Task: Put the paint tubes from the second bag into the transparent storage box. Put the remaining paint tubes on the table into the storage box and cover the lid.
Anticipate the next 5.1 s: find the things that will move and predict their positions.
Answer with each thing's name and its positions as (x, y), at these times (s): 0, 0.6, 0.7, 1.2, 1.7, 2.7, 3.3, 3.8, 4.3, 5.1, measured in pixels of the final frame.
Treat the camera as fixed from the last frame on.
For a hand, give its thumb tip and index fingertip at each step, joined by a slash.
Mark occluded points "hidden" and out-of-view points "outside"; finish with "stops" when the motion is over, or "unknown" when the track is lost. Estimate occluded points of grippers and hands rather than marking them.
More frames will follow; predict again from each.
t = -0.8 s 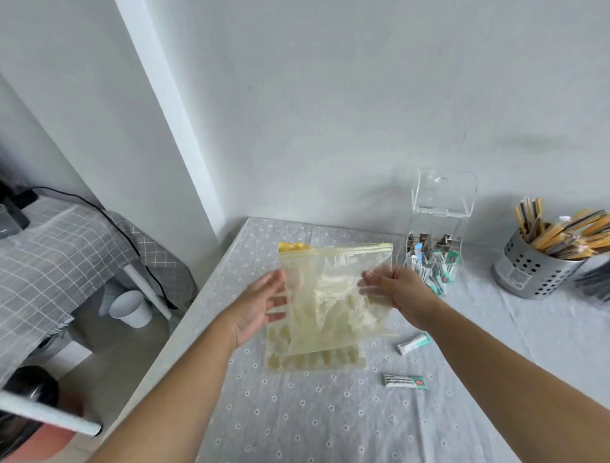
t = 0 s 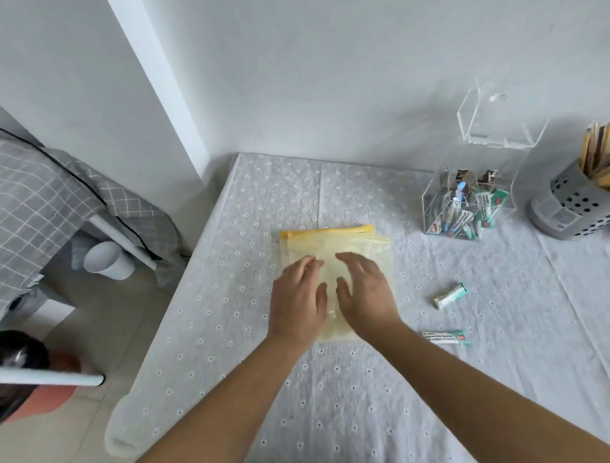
white and green paint tube: (450, 295) (450, 295) (450, 295) (450, 295) (473, 295) (507, 191) (500, 194) (507, 192) hidden hidden
white and green paint tube: (443, 337) (443, 337) (443, 337) (443, 337) (447, 331) (490, 194) (490, 201) (490, 191) hidden hidden
left hand: (322, 282)/(319, 260) (324, 300)/(313, 266) (323, 300)/(314, 266) (423, 330)/(414, 302) (441, 329)/(440, 324) (493, 194)/(504, 186) (496, 199)/(500, 190) (493, 184)/(500, 174) (504, 109)/(477, 101) (472, 201)/(462, 192)
right hand: (341, 278)/(338, 252) (335, 297)/(341, 263) (339, 301)/(344, 264) (465, 295)/(444, 276) (480, 297)/(479, 295) (506, 196)/(511, 199) (500, 196)/(493, 195) (506, 184)/(505, 184) (554, 109)/(546, 108) (547, 190)/(541, 192)

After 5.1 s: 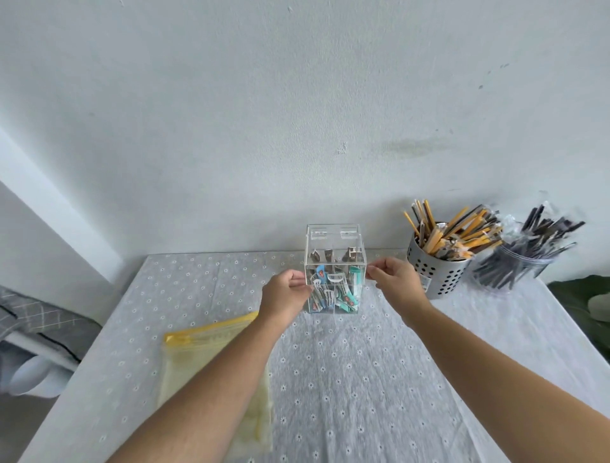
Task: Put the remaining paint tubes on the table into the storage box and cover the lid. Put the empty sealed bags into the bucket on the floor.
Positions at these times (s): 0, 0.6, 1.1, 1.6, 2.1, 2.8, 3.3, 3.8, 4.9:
pale translucent zip bag: (205, 382) (205, 382) (205, 382) (205, 382) (205, 382) (223, 405) (376, 452) outside outside
zip bag with yellow zipper: (200, 351) (200, 351) (200, 351) (200, 351) (200, 351) (197, 403) outside outside outside
transparent lidded storage box: (335, 273) (334, 273) (332, 248) (331, 246) (336, 246) (336, 246) (336, 246) (336, 246) hidden
left hand: (312, 285)/(307, 277) (319, 271)/(323, 253) (319, 244)/(321, 227) (322, 245)/(319, 219) (199, 361)/(192, 326) (170, 433)/(171, 392) outside/(323, 420) outside outside
right hand: (369, 268)/(365, 270) (358, 274)/(354, 260) (353, 242)/(348, 231) (346, 240)/(343, 227) (267, 359)/(274, 340) (254, 401)/(258, 383) outside outside outside

